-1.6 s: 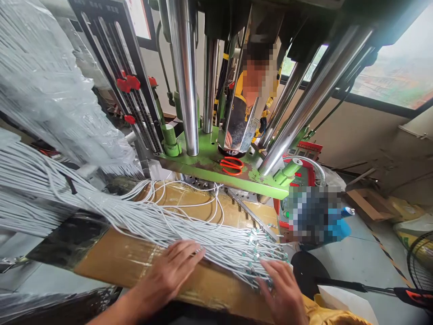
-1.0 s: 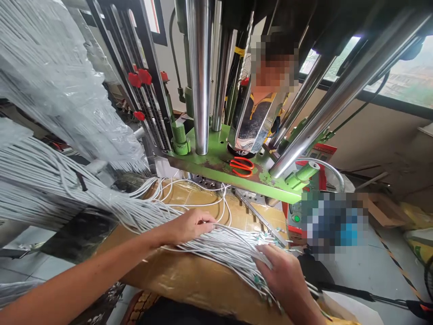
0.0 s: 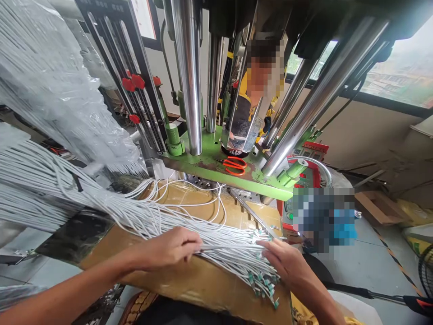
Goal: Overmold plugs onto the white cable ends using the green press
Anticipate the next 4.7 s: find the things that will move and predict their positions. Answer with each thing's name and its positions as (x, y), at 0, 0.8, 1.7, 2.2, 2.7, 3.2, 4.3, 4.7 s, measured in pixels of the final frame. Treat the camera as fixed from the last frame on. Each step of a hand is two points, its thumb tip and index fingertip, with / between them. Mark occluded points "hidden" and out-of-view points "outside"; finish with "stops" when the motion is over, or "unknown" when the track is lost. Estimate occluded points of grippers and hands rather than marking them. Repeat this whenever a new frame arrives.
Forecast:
long metal fixture bar: (250, 211) (250, 211) (242, 219) (238, 223) stops
small bunch of white cables: hidden (193, 298) (204, 272) (208, 269) (208, 268) (204, 270) (205, 258) (203, 257)
left hand: (204, 249)/(194, 261) (231, 269)/(227, 286) (226, 258)/(237, 259) (226, 258)/(240, 255) (225, 259)/(239, 256) (230, 249)/(233, 255) (224, 225)/(221, 221) (226, 224)/(227, 226)
right hand: (260, 251)/(253, 247) (231, 259)/(225, 237) unknown

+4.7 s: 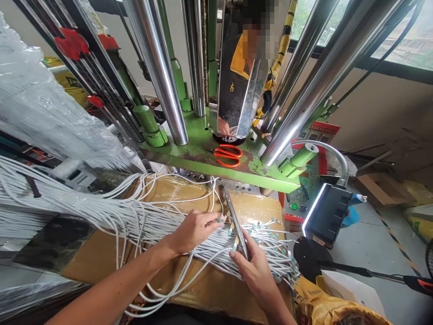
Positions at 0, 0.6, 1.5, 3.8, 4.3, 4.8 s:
long metal fixture bar: (235, 223) (236, 223) (241, 225) (250, 232) stops
small bunch of white cables: (213, 197) (213, 197) (213, 197) (211, 182) (211, 182) (203, 181)
small bunch of white cables: (196, 258) (198, 254) (202, 252) (210, 240) stops
left hand: (221, 223)/(222, 223) (223, 218)/(225, 221) (222, 213)/(227, 212) (216, 173)/(220, 177) (218, 177)/(218, 179) (206, 167)/(212, 172)

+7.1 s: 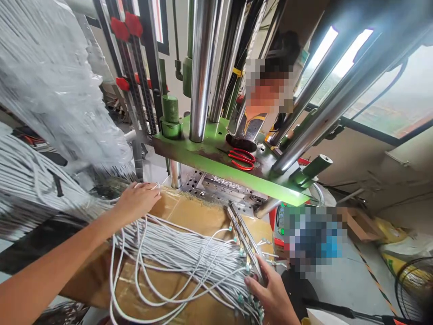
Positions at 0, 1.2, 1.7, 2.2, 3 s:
small bunch of white cables: (206, 266) (218, 211) (215, 212) stops

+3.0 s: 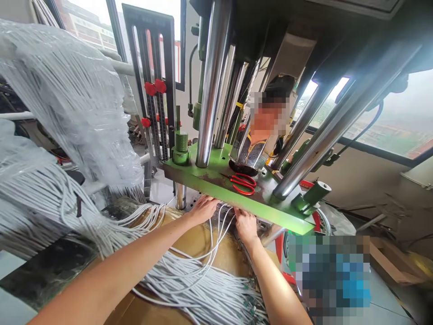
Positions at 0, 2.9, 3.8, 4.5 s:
left hand: (216, 204)/(221, 205) outside (210, 276)/(202, 288) (209, 323)/outside
right hand: (240, 215)/(235, 206) outside (246, 262)/(237, 252) (233, 318)/outside

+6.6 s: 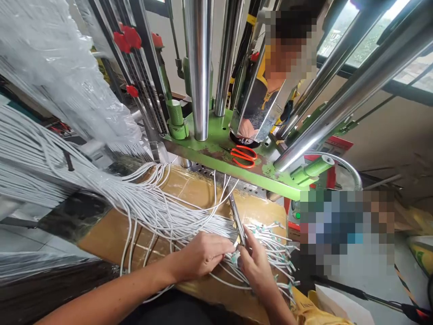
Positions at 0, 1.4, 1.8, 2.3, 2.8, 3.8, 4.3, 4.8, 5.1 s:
long metal fixture bar: (237, 219) (239, 222) (239, 222) (239, 224) (238, 225) (239, 225) (240, 224) (239, 223) (245, 229)
small bunch of white cables: (204, 262) (198, 257) (202, 256) (203, 258) (202, 258) (201, 253) (200, 250) (202, 249) (206, 250)
left hand: (224, 254)/(238, 255) (226, 233)/(228, 237) (223, 236)/(236, 237) (221, 238)/(234, 237) (221, 239)/(235, 238) (230, 222)/(232, 220) (226, 220)/(229, 223) (225, 217)/(232, 220) (230, 208)/(234, 198)

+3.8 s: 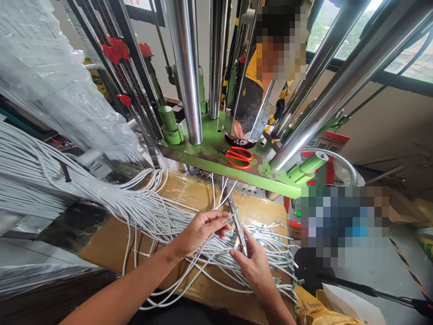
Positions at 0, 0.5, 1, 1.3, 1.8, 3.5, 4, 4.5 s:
small bunch of white cables: (219, 197) (219, 197) (219, 197) (219, 197) (219, 197) (214, 182) (211, 182) (206, 180)
small bunch of white cables: (200, 256) (200, 254) (202, 254) (205, 253) (209, 250) (216, 238) stops
left hand: (228, 224)/(230, 222) (225, 222)/(228, 224) (224, 219)/(231, 222) (227, 209)/(231, 199) (227, 213)/(234, 215) (224, 176)/(224, 179) (221, 174)/(221, 177) (215, 172)/(218, 180)
right hand: (232, 248)/(237, 226) (232, 247)/(238, 226) (231, 246)/(237, 224) (239, 253)/(244, 229) (242, 255)/(244, 231) unknown

